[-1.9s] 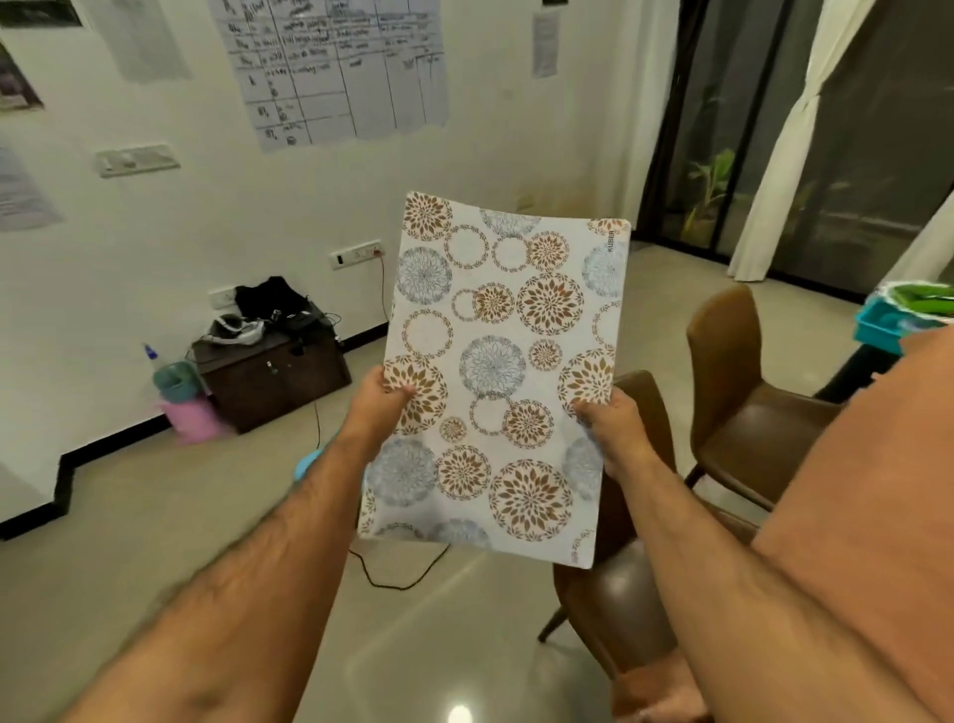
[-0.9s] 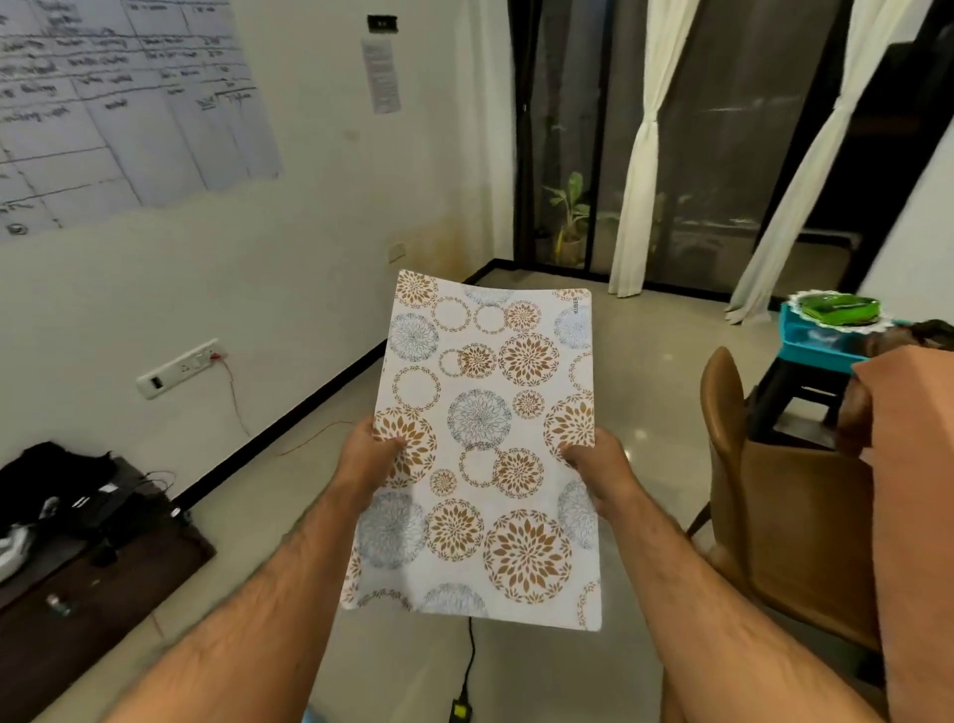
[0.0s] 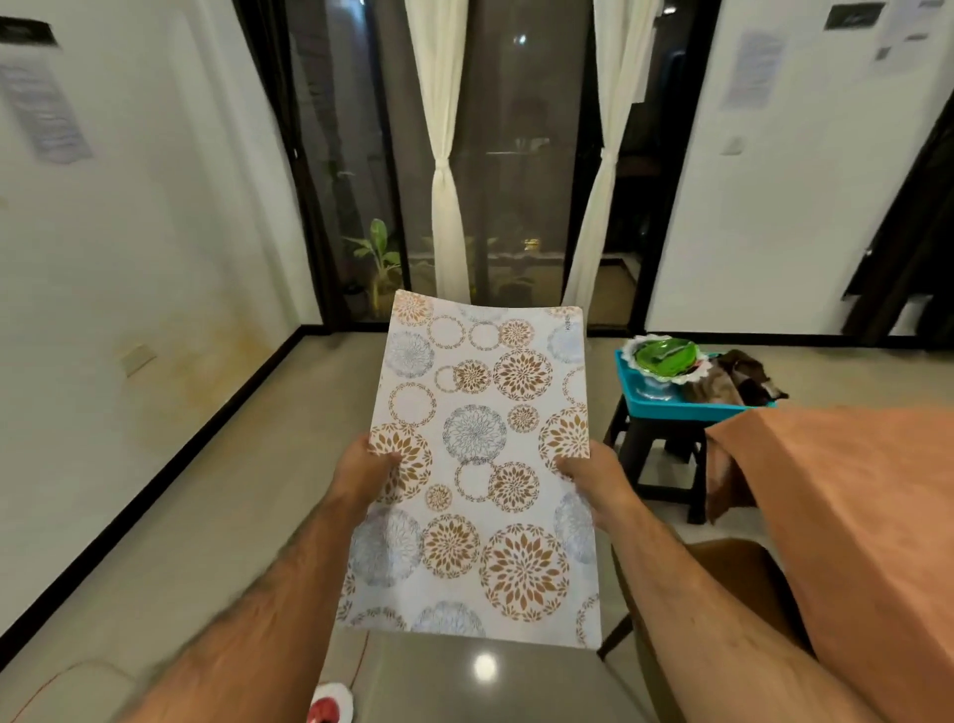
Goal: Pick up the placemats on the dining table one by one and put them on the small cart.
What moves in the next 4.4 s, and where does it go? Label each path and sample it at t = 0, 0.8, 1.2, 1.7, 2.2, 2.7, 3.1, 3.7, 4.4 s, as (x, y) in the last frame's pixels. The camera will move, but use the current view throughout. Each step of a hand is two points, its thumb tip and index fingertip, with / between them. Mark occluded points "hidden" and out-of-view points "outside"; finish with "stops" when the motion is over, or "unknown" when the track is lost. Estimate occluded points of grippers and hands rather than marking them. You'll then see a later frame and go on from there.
white floral placemat: (475, 455) (576, 315) (641, 295) (687, 288) (699, 280) (684, 321) (672, 342) stops
left hand: (399, 458)/(390, 445) (539, 308)/(541, 301) (606, 291)/(609, 285) (649, 292)/(654, 290) (664, 280)/(665, 284) (650, 316)/(645, 319) (638, 339)/(636, 340) (636, 335)/(626, 334) (640, 338)/(629, 337)
right hand: (554, 465)/(546, 449) (619, 342)/(614, 339) (688, 321)/(683, 313) (733, 310)/(731, 306) (745, 297)/(741, 291) (723, 327)/(722, 329) (713, 346)/(709, 346) (713, 354)/(714, 354) (701, 342)/(720, 346)

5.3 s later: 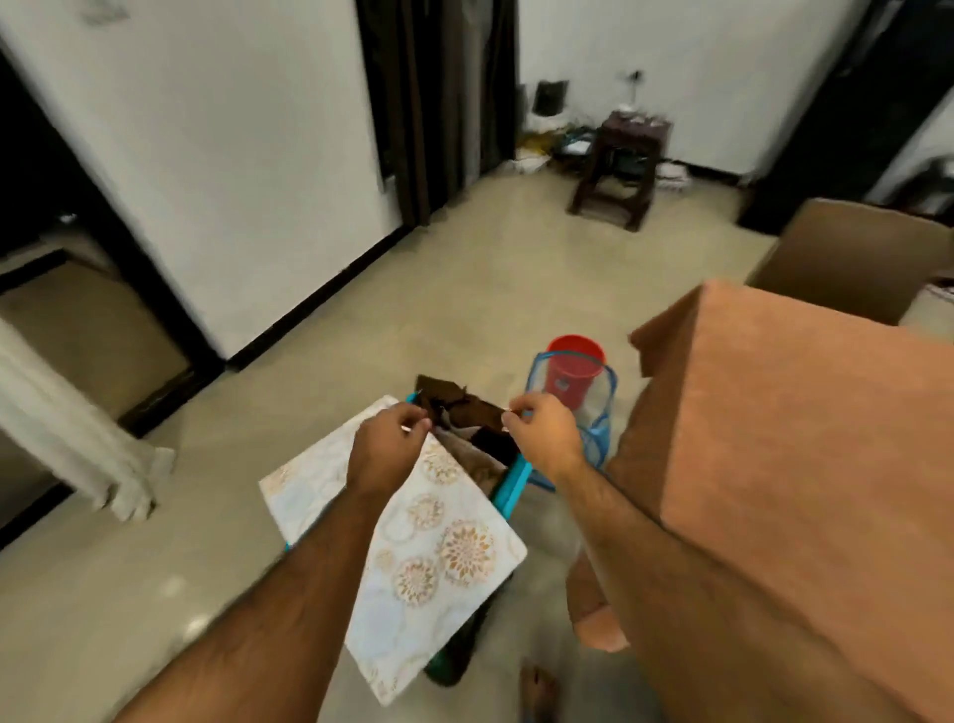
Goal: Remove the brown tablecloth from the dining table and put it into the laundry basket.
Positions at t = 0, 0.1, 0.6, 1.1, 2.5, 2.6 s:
brown tablecloth: (820, 470) (820, 470) (820, 470) (820, 470) outside outside
left hand: (425, 421)/(424, 417) (469, 408)/(467, 404) (768, 479)/(761, 464) (848, 566)/(835, 541) (837, 538)/(840, 542) (851, 551)/(861, 543)
right hand: (506, 415)/(509, 410) (562, 414)/(564, 410) (953, 557)/(947, 545) outside (871, 558)/(864, 560) (887, 549)/(881, 549)

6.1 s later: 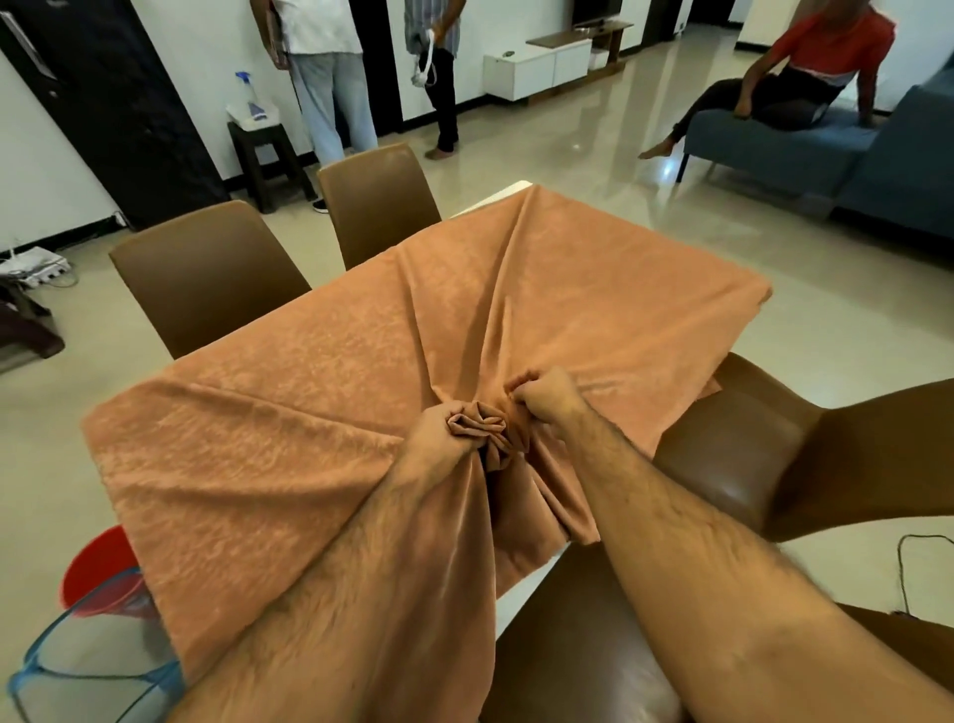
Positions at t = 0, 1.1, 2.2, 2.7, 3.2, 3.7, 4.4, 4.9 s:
brown tablecloth: (470, 380) (466, 363) (434, 377) (435, 380) (441, 380) (410, 375) (403, 356) (428, 372)
left hand: (478, 447)/(493, 427) (464, 434)/(473, 416) (442, 420)/(426, 396) (367, 487)/(379, 487) (394, 381)/(404, 362) (350, 419)/(365, 423) (410, 384)/(411, 361) (415, 408)/(422, 398)
right hand: (520, 401)/(508, 395) (528, 368)/(520, 364) (438, 437)/(419, 416) (445, 419)/(431, 407) (426, 396)/(422, 380) (421, 390)/(406, 377) (387, 339)/(421, 328) unknown

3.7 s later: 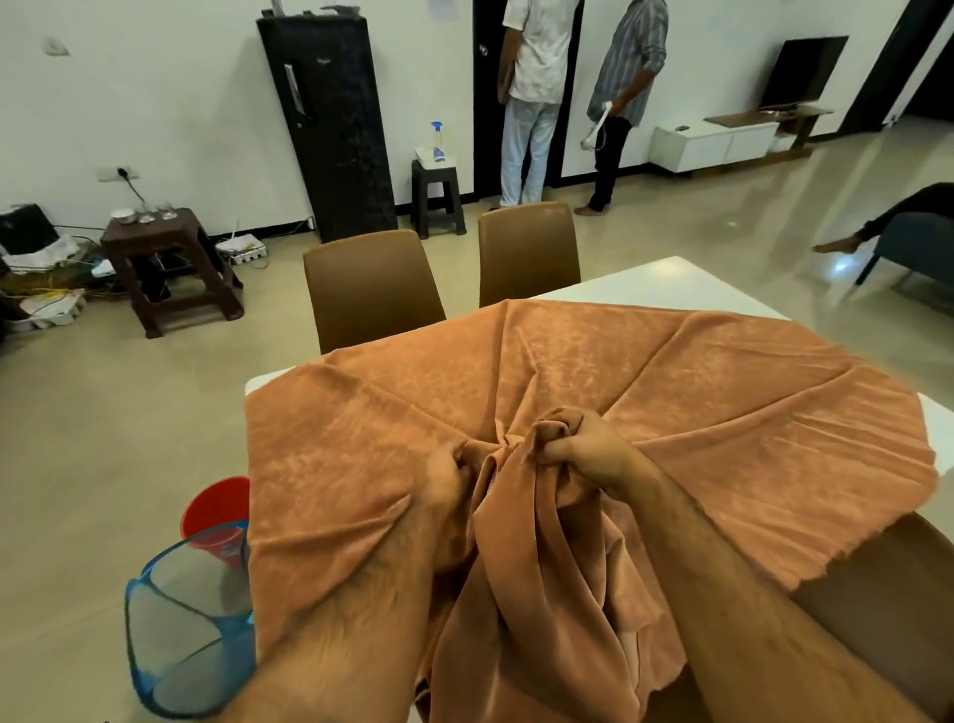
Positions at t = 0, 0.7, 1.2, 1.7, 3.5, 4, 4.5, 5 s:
brown tablecloth: (537, 440) (532, 417) (546, 435) (552, 428) (542, 445) (545, 456) (548, 467) (551, 480)
left hand: (466, 463)/(479, 472) (531, 446)/(537, 421) (526, 469)/(534, 459) (547, 438)/(554, 417) (522, 376)/(532, 380) unknown
right hand: (545, 459)/(535, 442) (524, 398)/(558, 395) unknown

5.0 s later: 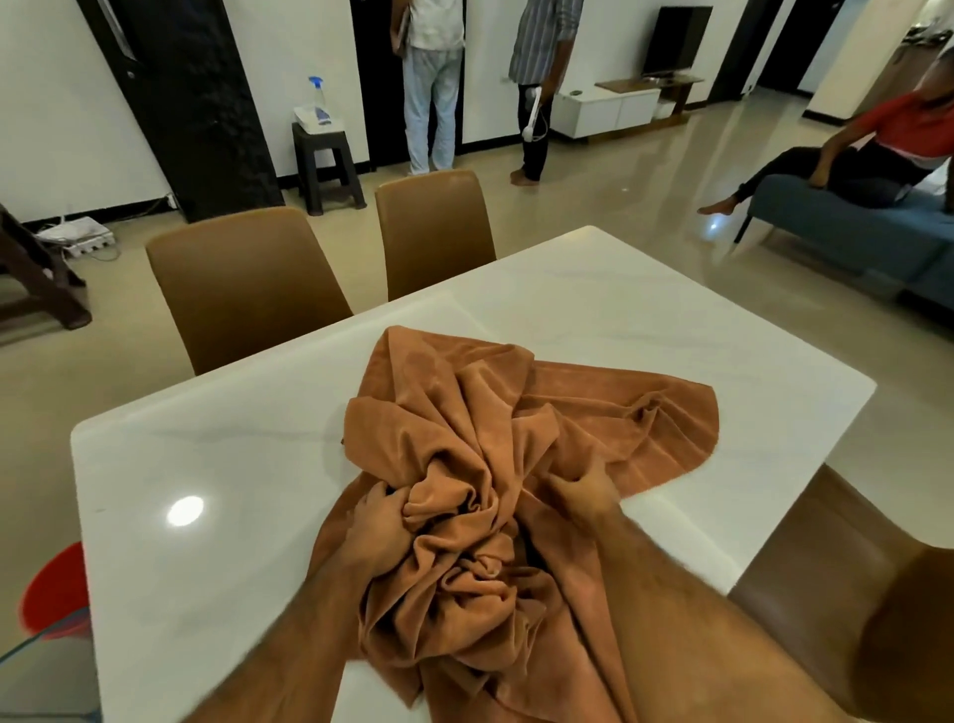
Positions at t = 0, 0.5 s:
brown tablecloth: (492, 507) (460, 552)
left hand: (428, 495)/(418, 490) (405, 505)/(361, 452)
right hand: (536, 469)/(583, 452) (489, 497)/(469, 491)

